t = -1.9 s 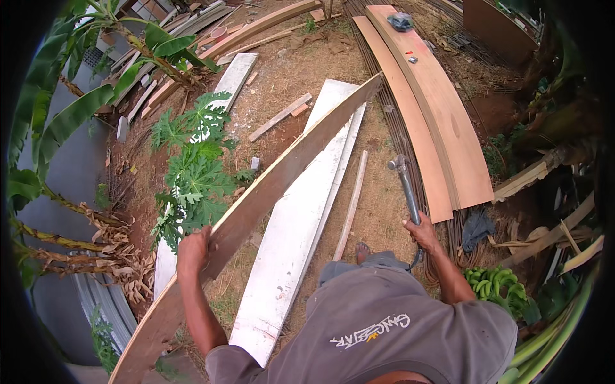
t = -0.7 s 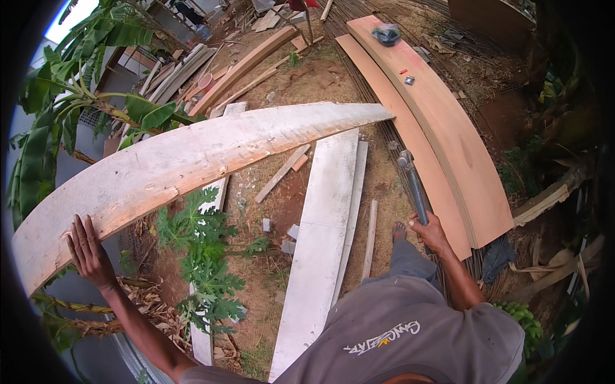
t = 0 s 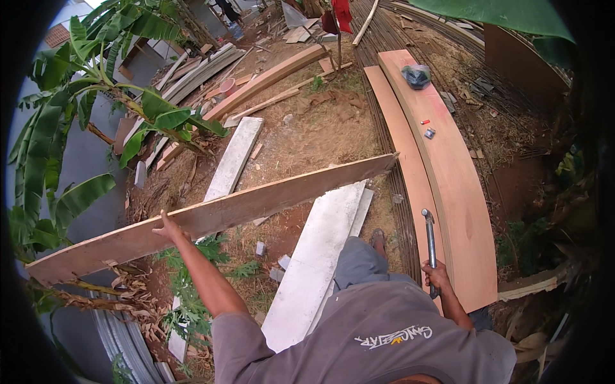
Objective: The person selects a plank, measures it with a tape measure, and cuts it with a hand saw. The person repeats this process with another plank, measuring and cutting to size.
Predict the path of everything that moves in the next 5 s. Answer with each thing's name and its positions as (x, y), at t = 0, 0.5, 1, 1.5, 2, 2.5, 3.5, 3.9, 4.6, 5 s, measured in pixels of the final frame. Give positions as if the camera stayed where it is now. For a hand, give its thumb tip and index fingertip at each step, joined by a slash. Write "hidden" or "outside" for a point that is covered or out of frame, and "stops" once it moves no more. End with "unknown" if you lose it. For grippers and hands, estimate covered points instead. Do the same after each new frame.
weathered plank, white on one side: (216, 215) (276, 195) (276, 195) (276, 195) (322, 173) (322, 164) (274, 105) (258, 92) (252, 58) (251, 57)
metal claw hammer: (431, 247) (443, 226) (415, 172) (389, 131) (374, 127) (370, 121) (320, 58) (356, 93) (311, 61) (273, 53)
left hand: (162, 209)/(154, 228) (313, 243)/(307, 247) (311, 237)/(308, 242) (329, 210)/(326, 217) (343, 189)/(343, 201) (339, 162)/(337, 171) (274, 122)/(270, 115) (255, 89)/(251, 95) (248, 54)/(246, 61) (245, 51)/(245, 57)
right hand: (422, 266)/(425, 266) (438, 240)/(439, 243) (440, 207)/(442, 210) (387, 137)/(391, 140) (372, 133)/(376, 134) (368, 124)/(374, 127) (322, 57)/(324, 63) (354, 93)/(355, 95) (310, 63)/(310, 65) (269, 48)/(269, 53)

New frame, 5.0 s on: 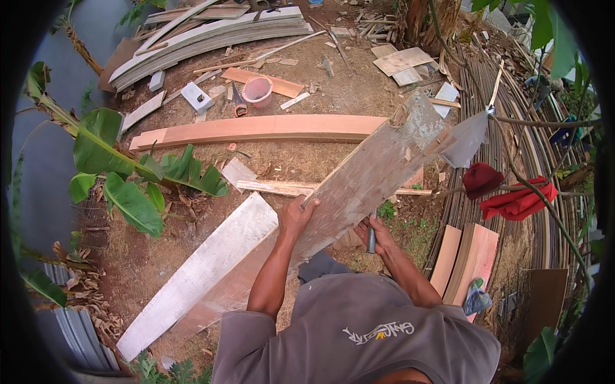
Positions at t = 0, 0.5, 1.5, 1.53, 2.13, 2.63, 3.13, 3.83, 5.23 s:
weathered plank, white on one side: (322, 211) (308, 215) (290, 176) (292, 174) (294, 128) (301, 126) (305, 104) (317, 122) (296, 156)
metal claw hammer: (372, 236) (372, 223) (419, 147) (421, 149) (434, 136) (395, 93) (359, 74) (359, 85) (342, 80)
left hand: (318, 198)/(308, 198) (282, 206)/(270, 191) (292, 150)/(282, 154) (291, 148)/(282, 152) (278, 89)/(270, 103) (285, 84)/(277, 100) (297, 66)/(289, 80) (307, 74)/(300, 90) (345, 93)/(344, 101)
right hand: (372, 214)/(364, 209) (359, 174)/(346, 178) (399, 121)/(397, 124) (401, 123)/(398, 126) (406, 94)/(404, 99) (365, 49)/(364, 56) (338, 36)/(335, 43) (340, 48)/(339, 53) (353, 56)/(349, 61)

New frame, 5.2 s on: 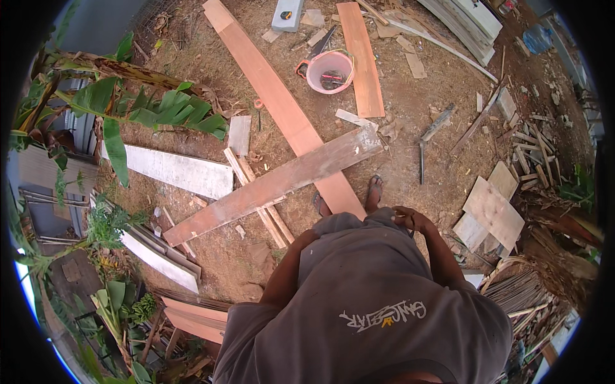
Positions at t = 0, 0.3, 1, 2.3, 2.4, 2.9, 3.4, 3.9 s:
weathered plank, white on one side: (279, 182) (279, 182) (279, 182) (279, 182) (279, 182) (279, 182) (298, 171) (298, 167)
hand saw with orange handle: (318, 48) (318, 48) (318, 48) (321, 58) (319, 62) (289, 79) (374, 102) (377, 163)
left hand: (322, 235)/(319, 233) (321, 235)/(320, 233) (316, 174)/(313, 172) (294, 113)/(281, 110) (294, 113)/(281, 110) (290, 109)/(278, 106) (337, 132)/(335, 128) (334, 134)/(331, 135)
right hand: (395, 219)/(393, 210) (387, 215)/(389, 217) (363, 229)/(368, 216) (306, 80)/(307, 73) (303, 84)/(305, 77) (283, 94)/(284, 87) (370, 134)/(375, 127) (378, 201)/(383, 195)

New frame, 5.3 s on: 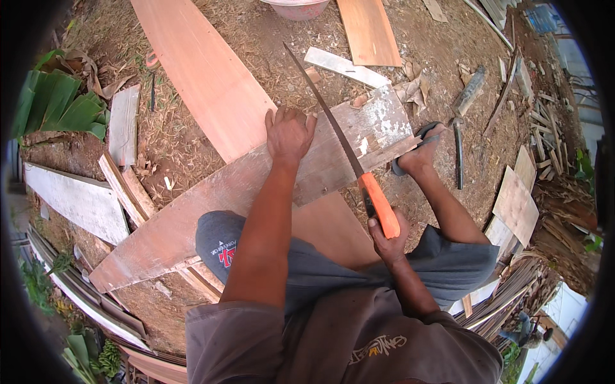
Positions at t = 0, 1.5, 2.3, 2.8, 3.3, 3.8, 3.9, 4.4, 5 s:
weathered plank, white on one side: (245, 187) (246, 193) (241, 197) (221, 204) (206, 217) (202, 221) (200, 223) (198, 223) (202, 219)
hand saw with orange handle: (354, 161) (386, 230) (354, 159) (341, 130) (341, 135) (343, 143) (339, 133) (341, 133) (338, 129)
right hand: (369, 220)/(377, 218) (396, 280)/(399, 264) (366, 210)/(373, 211) (358, 181)/(364, 183) (360, 169)/(364, 176) (360, 185)/(366, 192) (358, 174)/(364, 181) (363, 169)/(368, 178) (358, 167)/(365, 176)

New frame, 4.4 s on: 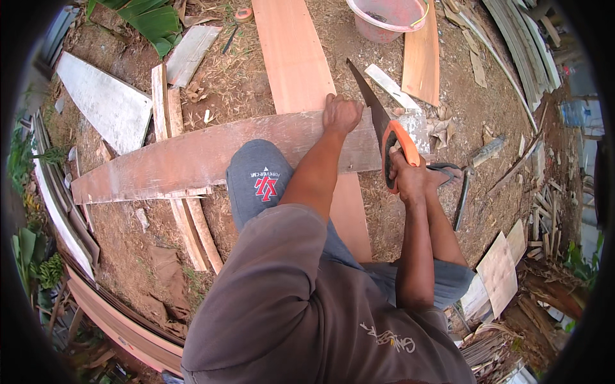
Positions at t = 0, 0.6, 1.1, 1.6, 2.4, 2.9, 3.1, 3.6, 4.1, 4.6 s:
weathered plank, white on one side: (235, 142) (240, 140) (241, 139) (253, 139) (270, 140) (272, 141) (275, 140) stops
hand saw with orange handle: (382, 123) (380, 120) (383, 135) (401, 252) (388, 166) (397, 223) (385, 145) (386, 156) (399, 259) (396, 266)
right hand: (390, 157)/(391, 166) (385, 155)/(388, 166) (392, 172)/(393, 180) (400, 314)/(402, 306) (390, 205)/(391, 214) (397, 272)/(396, 265) (384, 185)/(386, 193) (384, 192)/(386, 200) (395, 312)/(399, 300) (392, 320)/(396, 308)

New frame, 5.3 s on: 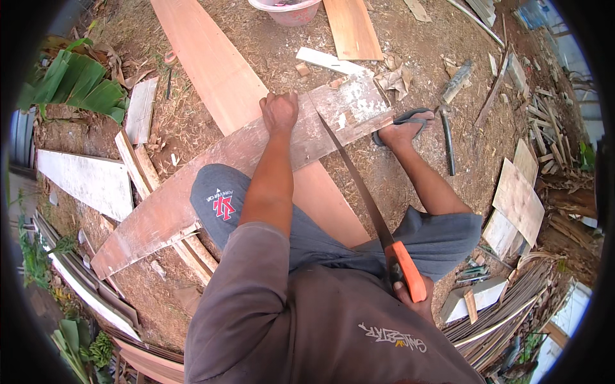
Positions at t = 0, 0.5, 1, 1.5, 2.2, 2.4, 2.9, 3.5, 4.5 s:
hand saw with orange handle: (381, 228) (386, 234) (374, 215) (350, 168) (381, 236) (350, 166) (377, 227) (381, 225) (381, 239)
left hand: (294, 93)/(287, 103) (295, 95)/(289, 106) (294, 93)/(287, 104) (294, 93)/(286, 103) (292, 95)/(283, 104) (289, 92)/(280, 102) (289, 90)/(280, 101) (287, 88)/(276, 100) (287, 89)/(276, 98)
right hand: (395, 280)/(396, 265) (392, 282)/(394, 267) (382, 261)/(384, 248) (365, 222)/(370, 220) (386, 280)/(387, 265) (361, 220)/(366, 222) (383, 271)/(386, 258) (382, 262)/(384, 254) (382, 284)/(385, 275)

